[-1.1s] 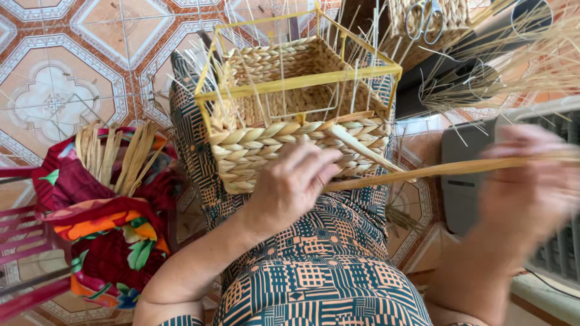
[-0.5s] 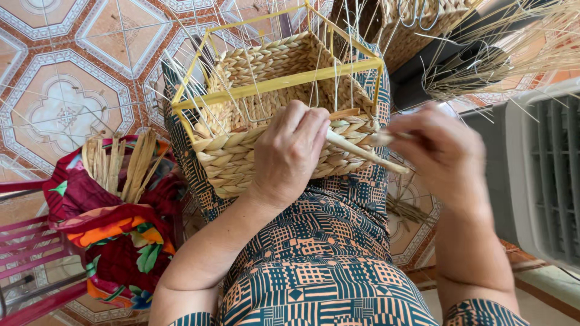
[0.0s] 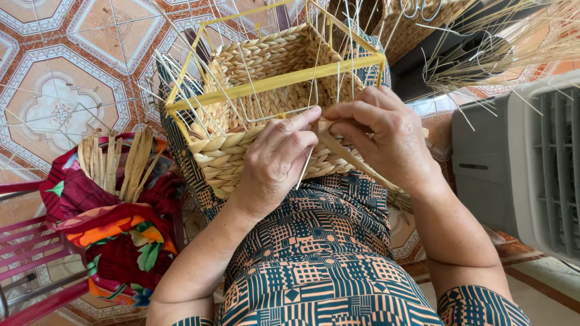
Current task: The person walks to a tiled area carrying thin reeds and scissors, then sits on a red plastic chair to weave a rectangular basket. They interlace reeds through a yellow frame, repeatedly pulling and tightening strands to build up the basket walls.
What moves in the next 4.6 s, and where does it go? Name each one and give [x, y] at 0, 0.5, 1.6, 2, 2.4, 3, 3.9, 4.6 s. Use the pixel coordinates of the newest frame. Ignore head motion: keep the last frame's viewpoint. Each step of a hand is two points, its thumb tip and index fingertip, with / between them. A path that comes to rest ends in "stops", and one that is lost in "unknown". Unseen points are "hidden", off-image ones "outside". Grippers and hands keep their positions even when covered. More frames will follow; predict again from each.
long flat reed strand: [328, 124] [354, 121] [392, 94] [375, 111] [359, 127] [363, 129] [388, 150] [397, 107]
short flat reed strand: [355, 160] [343, 152] [362, 149] [361, 146] [408, 120] [429, 86] [381, 115] hidden
left hand: [314, 145]/[312, 138] [322, 120]/[310, 113] [338, 115]/[339, 112] [319, 109]/[316, 100] [355, 133]/[354, 116] [341, 119]/[344, 107] [358, 111]/[366, 100] [369, 130]/[362, 109]
right hand: [337, 130]/[336, 112] [334, 141]/[350, 124] [382, 116]/[390, 86] [396, 113]/[408, 99] [372, 127]/[368, 114] [363, 94]/[368, 86] [398, 118]/[401, 109] [411, 99]/[427, 90]

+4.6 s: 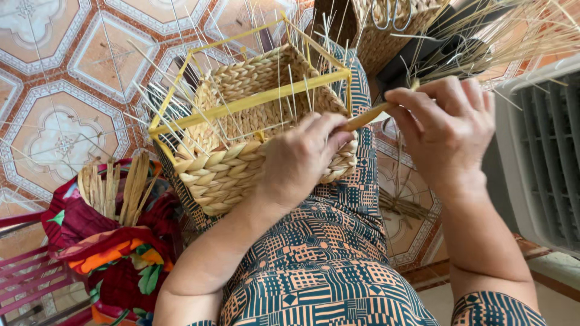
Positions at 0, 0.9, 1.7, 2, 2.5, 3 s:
long flat reed strand: [373, 114] [345, 56] [394, 94] [444, 126] [266, 177] [249, 156]
short flat reed strand: hidden [357, 127] [364, 129] [364, 129] [366, 123] [388, 73]
left hand: [350, 138]/[341, 119] [344, 112]/[335, 111] [224, 119]/[225, 103] [350, 136]/[350, 108] [346, 114]/[348, 107] [332, 109]/[340, 101]
right hand: [386, 106]/[399, 97] [355, 83]/[357, 58] [421, 91]/[419, 87] [480, 132]/[505, 122] [369, 129]/[369, 118] [352, 97]/[358, 88]

